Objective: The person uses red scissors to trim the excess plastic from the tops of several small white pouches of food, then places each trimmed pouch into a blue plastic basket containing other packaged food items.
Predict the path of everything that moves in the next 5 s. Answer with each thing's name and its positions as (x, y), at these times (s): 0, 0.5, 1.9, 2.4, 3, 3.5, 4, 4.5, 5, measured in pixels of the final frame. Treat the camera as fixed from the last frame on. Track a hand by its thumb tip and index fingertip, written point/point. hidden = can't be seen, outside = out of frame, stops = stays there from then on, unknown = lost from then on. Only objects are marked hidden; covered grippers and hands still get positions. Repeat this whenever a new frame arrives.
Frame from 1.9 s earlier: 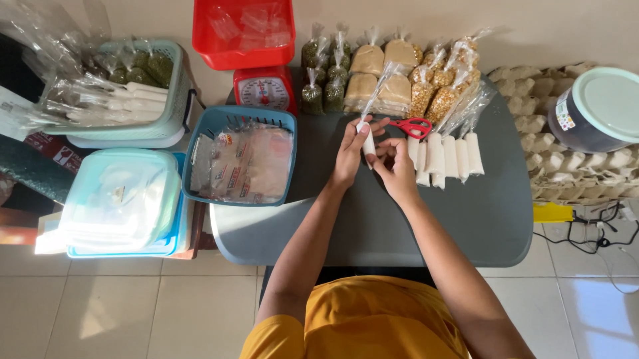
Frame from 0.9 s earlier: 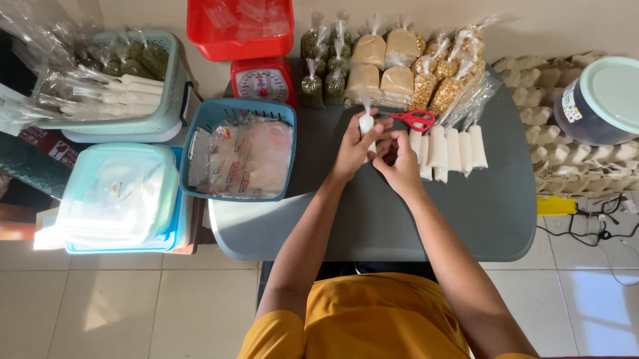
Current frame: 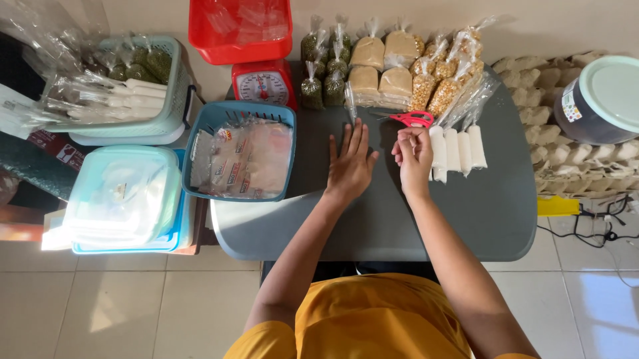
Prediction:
small white food pouch: (353, 150) (368, 154) (368, 158) (368, 158) (368, 158) (372, 152) (365, 152) stops
left hand: (377, 154)/(365, 127) (390, 161)/(381, 134) (356, 134)/(363, 129) (362, 137)/(368, 130) (358, 132)/(367, 123) (379, 162)/(369, 140) (356, 145)/(363, 129) (376, 152)/(367, 128) (379, 151)/(370, 123)

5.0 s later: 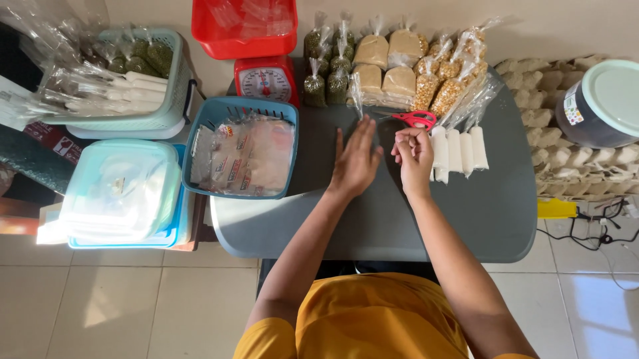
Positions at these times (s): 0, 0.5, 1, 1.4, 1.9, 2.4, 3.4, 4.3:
small white food pouch: (366, 148) (365, 148) (373, 170) (374, 172) (370, 179) (371, 182) (378, 191) (364, 184)
left hand: (381, 149)/(373, 121) (355, 136)/(357, 126) (370, 139)/(383, 130) (383, 140)/(371, 112) (370, 126)/(382, 128) (365, 127)/(379, 128) (400, 167)/(403, 159) (383, 157)/(390, 143)
right hand: (399, 136)/(399, 133) (358, 161)/(362, 155) (384, 142)/(391, 131) (381, 147)/(380, 145) (364, 154)/(358, 150) (360, 154)/(355, 154) (420, 126)/(403, 117) (446, 115)/(436, 104)

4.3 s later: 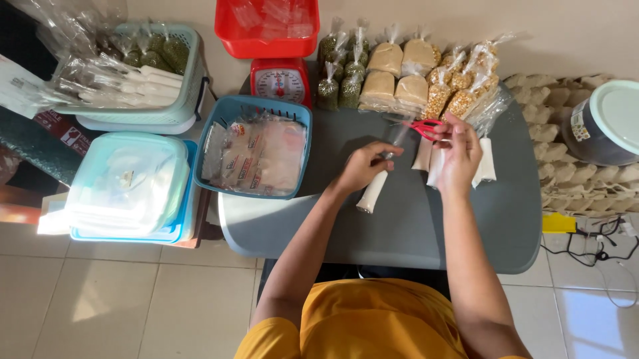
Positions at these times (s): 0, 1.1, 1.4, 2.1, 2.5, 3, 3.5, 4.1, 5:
small white food pouch: (373, 189) (374, 181) (374, 181) (374, 181) (374, 181) (374, 181) (374, 181) (374, 181) (389, 140)
red scissors: (425, 128) (428, 134) (414, 130) (408, 129) (417, 126) (423, 130) (425, 131) (434, 129) (434, 129)
left hand: (394, 164)/(402, 150) (362, 122)/(380, 115) (363, 122)/(383, 114) (365, 124)/(384, 115) (368, 128)/(376, 117) (384, 127)/(387, 122) (302, 1)/outside (384, 68)/(376, 55) (385, 132)/(386, 117)
right hand: (460, 125)/(450, 114) (437, 147)/(436, 133) (419, 142)/(418, 129) (419, 135)/(416, 131) (427, 137)/(426, 129) (432, 135)/(434, 131) (427, 131)/(430, 124) (395, 147)/(389, 137) (382, 154)/(396, 136)

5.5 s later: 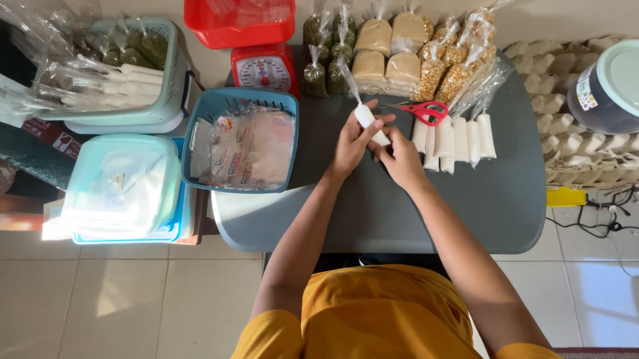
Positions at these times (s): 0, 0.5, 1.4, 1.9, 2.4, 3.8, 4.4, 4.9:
left hand: (381, 123)/(376, 100) (364, 111)/(377, 113) (350, 105)/(367, 109) (375, 115)/(381, 109) (362, 107)/(381, 111) (387, 130)/(376, 101) (386, 128)/(381, 105) (384, 121)/(381, 103)
right hand: (368, 144)/(376, 135) (366, 152)/(373, 144) (363, 148)/(369, 146) (369, 143)/(369, 139) (370, 141)/(364, 142) (372, 139)/(371, 140) (366, 141)/(367, 145) (371, 141)/(369, 145)

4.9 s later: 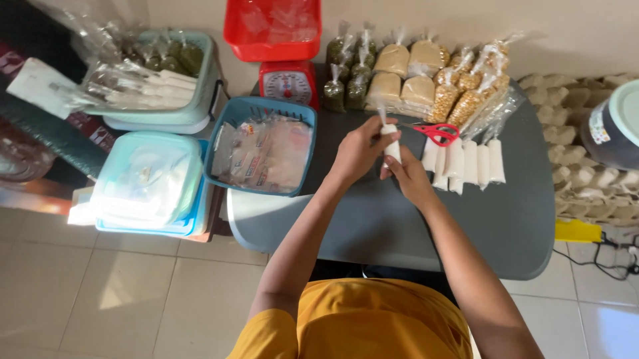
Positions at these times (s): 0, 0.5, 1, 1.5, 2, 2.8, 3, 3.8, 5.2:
small white food pouch: (390, 143) (334, 114) (144, 68) (172, 97) (170, 97) hidden hidden hidden hidden
small white food pouch: (454, 158) (454, 158) (454, 158) (454, 158) (454, 158) hidden hidden (468, 146) (397, 145)
left hand: (400, 137)/(398, 121) (334, 114)/(326, 96) (132, 59)/(117, 58) (183, 93)/(163, 96) (181, 97)/(162, 108) (222, 50)/(219, 32) (382, 116)/(377, 106) (410, 155)/(409, 148) (406, 147)/(407, 138)
right hand: (386, 156)/(384, 159) (380, 161)/(376, 162) (380, 166)/(377, 165) (379, 169)/(377, 167) (379, 169)/(378, 167) (421, 143)/(425, 141) (462, 142)/(465, 139) (467, 141)/(487, 125) (391, 163)/(390, 165)

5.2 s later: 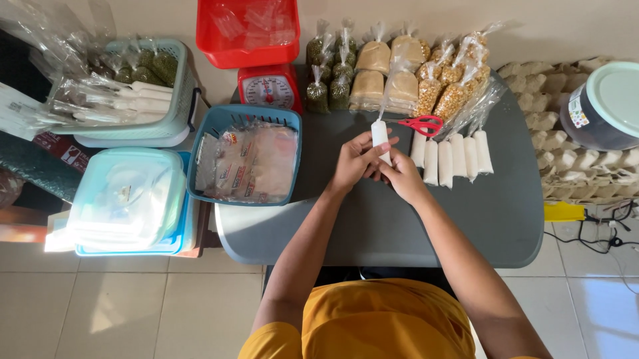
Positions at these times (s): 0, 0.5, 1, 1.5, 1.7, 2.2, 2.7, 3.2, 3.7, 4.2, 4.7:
small white food pouch: (380, 142) (384, 141) (376, 147) (372, 156) (384, 170) (384, 170) (388, 172) (391, 181) (382, 180) (381, 183) (376, 174)
left hand: (390, 144)/(390, 135) (389, 139)/(385, 124) (382, 134)/(388, 129) (380, 136)/(389, 136) (398, 153)/(402, 155) (397, 149)/(401, 156) (402, 153)/(404, 158) (393, 147)/(394, 133) (370, 130)/(386, 131) (365, 130)/(381, 132) (360, 125)/(378, 123)
right hand: (377, 161)/(376, 162) (372, 161)/(388, 151) (366, 167)/(377, 160) (398, 143)/(402, 143) (399, 141)/(394, 144) (398, 143)/(395, 140) (402, 142)/(397, 140) (390, 146)/(386, 150) (371, 153)/(366, 156) (363, 160)/(359, 163) (370, 168)/(363, 150)

